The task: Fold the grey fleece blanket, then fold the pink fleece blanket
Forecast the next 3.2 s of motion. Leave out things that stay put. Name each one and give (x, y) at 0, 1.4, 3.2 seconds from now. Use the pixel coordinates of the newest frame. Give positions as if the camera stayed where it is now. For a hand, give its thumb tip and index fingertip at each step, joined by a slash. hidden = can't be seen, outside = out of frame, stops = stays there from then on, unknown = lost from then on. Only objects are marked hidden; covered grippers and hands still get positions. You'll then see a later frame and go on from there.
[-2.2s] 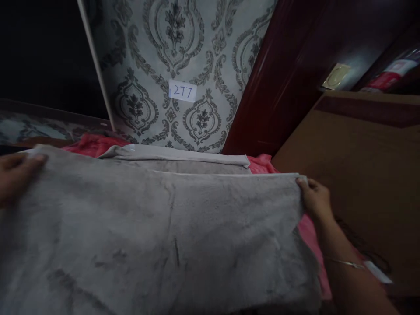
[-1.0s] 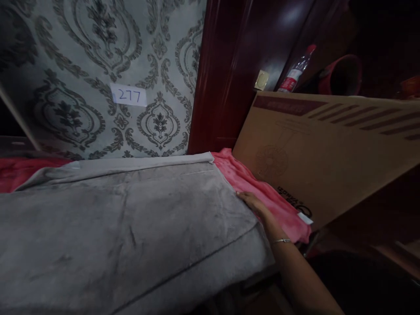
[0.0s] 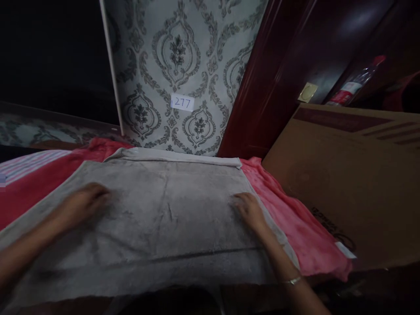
grey fleece blanket: (161, 219) (161, 219) (160, 231)
right hand: (237, 204)/(233, 197) (223, 189)/(225, 181) (212, 211)/(212, 199)

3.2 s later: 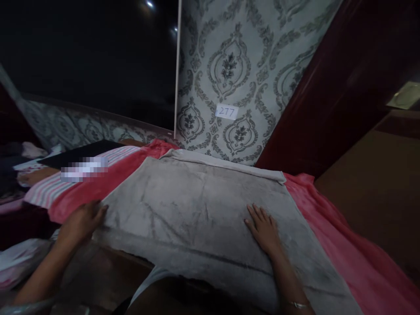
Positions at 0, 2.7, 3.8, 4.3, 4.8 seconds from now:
grey fleece blanket: (197, 223) (210, 206) stops
left hand: (106, 205)/(100, 203) (201, 180)/(201, 170) (212, 186)/(208, 176) (193, 180)/(190, 172) (162, 174)/(158, 167)
right hand: (247, 220)/(247, 207) (267, 212)/(269, 203) (296, 232)/(302, 223) stops

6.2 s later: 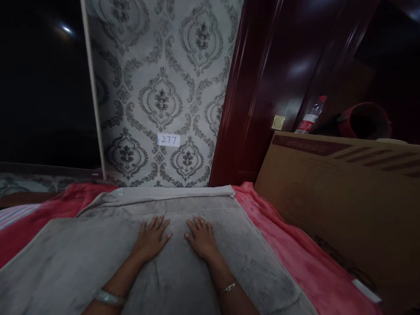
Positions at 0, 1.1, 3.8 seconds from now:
grey fleece blanket: (157, 262) (157, 262) (194, 280)
left hand: (169, 234)/(168, 221) (166, 234)/(164, 223) (191, 306)/(196, 297)

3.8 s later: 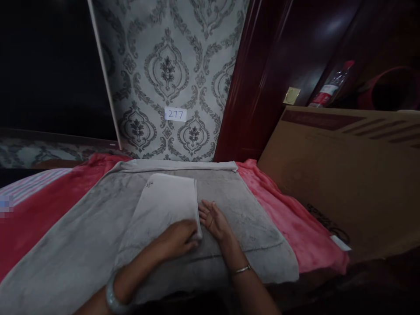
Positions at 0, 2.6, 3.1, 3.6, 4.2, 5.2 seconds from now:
grey fleece blanket: (197, 223) (163, 221) (175, 219) (193, 216) (195, 217) (201, 217)
right hand: (208, 200)/(201, 201) (273, 237)/(276, 229) (250, 227)/(248, 218) (215, 203)/(211, 203) (196, 192)/(196, 182) (206, 195)/(205, 185)

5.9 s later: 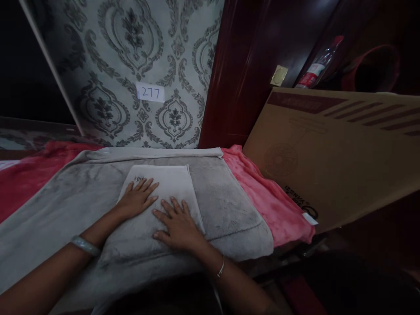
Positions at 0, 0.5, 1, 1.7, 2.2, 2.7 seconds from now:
grey fleece blanket: (180, 207) (180, 207) (180, 207) (177, 207) (178, 207) (165, 206)
left hand: (153, 199)/(156, 188) (128, 254)/(137, 225) (105, 262)/(124, 241) (179, 228)/(188, 211) (195, 237)/(200, 217) (145, 203)/(150, 199)
right hand: (151, 239)/(151, 212) (155, 230)/(153, 211) (162, 231)/(159, 213) (261, 222)/(267, 213) (250, 206)/(250, 197) (145, 241)/(131, 231)

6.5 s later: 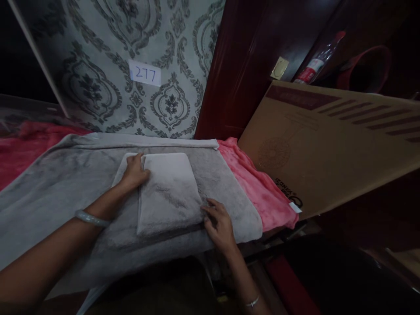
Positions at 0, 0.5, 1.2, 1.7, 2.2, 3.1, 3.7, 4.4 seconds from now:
left hand: (149, 170)/(145, 153) (172, 190)/(175, 178) (157, 226)/(169, 210) (167, 207)/(171, 187) (166, 212)/(171, 190) (160, 172)/(161, 163) (161, 174)/(161, 166) (116, 228)/(135, 212)
right hand: (206, 217)/(198, 205) (174, 211)/(179, 192) (172, 189)/(167, 175) (170, 167)/(167, 157) (172, 163)/(173, 157) (152, 205)/(155, 186) (156, 202)/(158, 185) (199, 208)/(192, 197)

